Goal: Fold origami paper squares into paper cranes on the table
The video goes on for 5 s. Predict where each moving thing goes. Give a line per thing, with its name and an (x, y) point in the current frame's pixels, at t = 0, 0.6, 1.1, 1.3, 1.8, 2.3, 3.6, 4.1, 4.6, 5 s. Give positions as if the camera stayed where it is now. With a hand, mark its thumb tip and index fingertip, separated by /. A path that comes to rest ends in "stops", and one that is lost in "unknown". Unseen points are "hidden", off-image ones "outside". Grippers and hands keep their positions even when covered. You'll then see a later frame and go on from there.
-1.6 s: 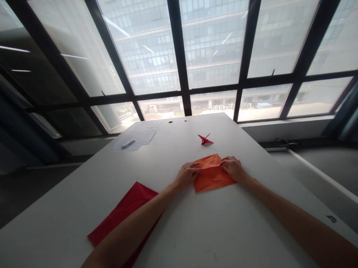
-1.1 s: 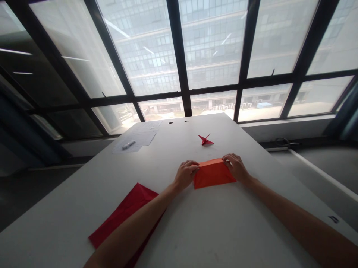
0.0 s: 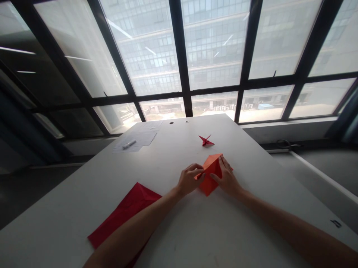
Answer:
left hand: (204, 173)/(207, 173) (207, 178)/(210, 177) (205, 179)/(207, 180) (205, 179)/(207, 178) (207, 178)/(208, 179) (201, 168)/(196, 154) (209, 176)/(211, 172) (201, 168)/(203, 167) (204, 170)/(204, 170) (199, 165)/(198, 167)
right hand: (210, 173)/(218, 156) (212, 174)/(213, 159) (213, 174)/(215, 164) (213, 176)/(213, 164) (214, 174)/(209, 169) (213, 171)/(212, 168) (213, 174)/(210, 170) (219, 164)/(220, 157) (215, 167)/(217, 162) (218, 163)/(220, 157)

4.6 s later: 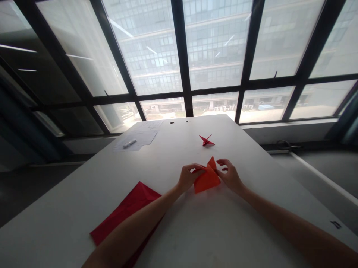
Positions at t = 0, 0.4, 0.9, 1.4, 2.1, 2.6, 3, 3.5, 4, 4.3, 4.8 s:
left hand: (205, 170)/(204, 170) (200, 165)/(199, 167) (202, 166)/(199, 170) (205, 171)/(204, 171) (206, 173)/(207, 164) (208, 176)/(211, 168) (204, 167)/(207, 170) (209, 174)/(209, 171) (203, 171)/(202, 159) (211, 187)/(217, 173) (212, 188)/(212, 169)
right hand: (216, 167)/(218, 162) (219, 163)/(220, 157) (221, 164)/(223, 152) (214, 173)/(212, 173) (215, 175)/(209, 171) (214, 176)/(209, 174) (214, 170)/(215, 174) (213, 173)/(214, 161) (215, 170)/(216, 159) (216, 173)/(212, 163) (210, 182)/(206, 169)

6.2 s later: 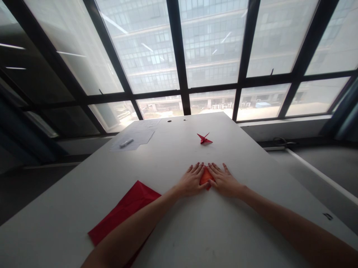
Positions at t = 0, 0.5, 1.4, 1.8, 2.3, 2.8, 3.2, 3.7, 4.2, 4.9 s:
left hand: (209, 184)/(206, 166) (209, 185)/(208, 167) (209, 184)/(206, 165) (202, 173)/(208, 168) (206, 177)/(207, 175) (206, 177)/(205, 176) (206, 176)/(206, 176) (205, 175)/(205, 171) (203, 176)/(206, 164) (204, 176)/(207, 166)
right hand: (209, 180)/(206, 167) (211, 178)/(206, 167) (209, 180)/(203, 168) (210, 178)/(205, 167) (215, 173)/(209, 165) (211, 180)/(210, 178) (211, 179)/(209, 178) (214, 173)/(212, 169) (214, 176)/(209, 170) (213, 176)/(209, 169)

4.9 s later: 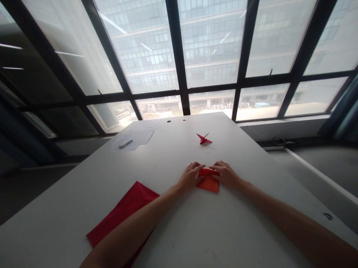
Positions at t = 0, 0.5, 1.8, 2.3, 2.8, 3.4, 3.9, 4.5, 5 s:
orange origami paper: (208, 179) (209, 180) (207, 171) stops
left hand: (203, 176)/(207, 166) (204, 175)/(210, 173) (209, 183)/(210, 168) (209, 183)/(211, 172) (203, 174)/(206, 172) (204, 177)/(212, 173) (204, 178)/(212, 173) (205, 176)/(208, 176) (206, 178)/(207, 179)
right hand: (213, 176)/(208, 169) (214, 173)/(211, 176) (218, 172)/(209, 164) (212, 178)/(209, 172) (212, 172)/(211, 174) (215, 168)/(213, 170) (216, 168)/(215, 170) (214, 171)/(216, 174) (217, 169)/(208, 162)

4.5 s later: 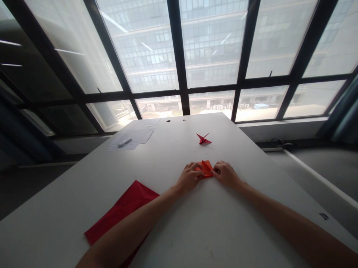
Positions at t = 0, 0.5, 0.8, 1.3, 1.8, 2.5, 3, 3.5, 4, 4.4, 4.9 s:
left hand: (204, 176)/(207, 176) (205, 178)/(206, 179) (207, 179)/(206, 178) (203, 176)/(206, 177) (202, 175)/(204, 177) (197, 172)/(201, 170) (198, 170)/(200, 165) (206, 179)/(205, 170) (201, 170)/(199, 172) (195, 165)/(194, 168) (196, 165)/(193, 157)
right hand: (212, 171)/(214, 174) (215, 169)/(207, 162) (215, 170)/(210, 170) (214, 172)/(211, 171) (214, 172)/(209, 170) (214, 169)/(210, 161) (214, 169)/(211, 163) (215, 170)/(210, 163) (213, 170)/(210, 164) (216, 171)/(209, 161) (215, 172)/(207, 162)

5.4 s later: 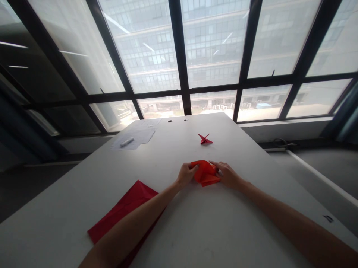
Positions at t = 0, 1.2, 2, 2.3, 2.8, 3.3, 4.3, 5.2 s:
orange origami paper: (205, 173) (210, 178) (210, 182) (210, 181) (209, 181) (208, 182) (206, 181) (206, 186)
left hand: (200, 165)/(201, 168) (200, 163)/(203, 172) (203, 166)/(201, 177) (202, 164)/(201, 175) (201, 163)/(203, 173) (200, 161)/(206, 165) (202, 173)/(200, 171) (204, 176)/(200, 175)
right hand: (217, 173)/(209, 162) (218, 162)/(214, 162) (212, 174)/(210, 174) (214, 169)/(210, 171) (212, 169)/(210, 174) (208, 176)/(209, 175) (211, 177)/(209, 175) (209, 176)/(210, 178)

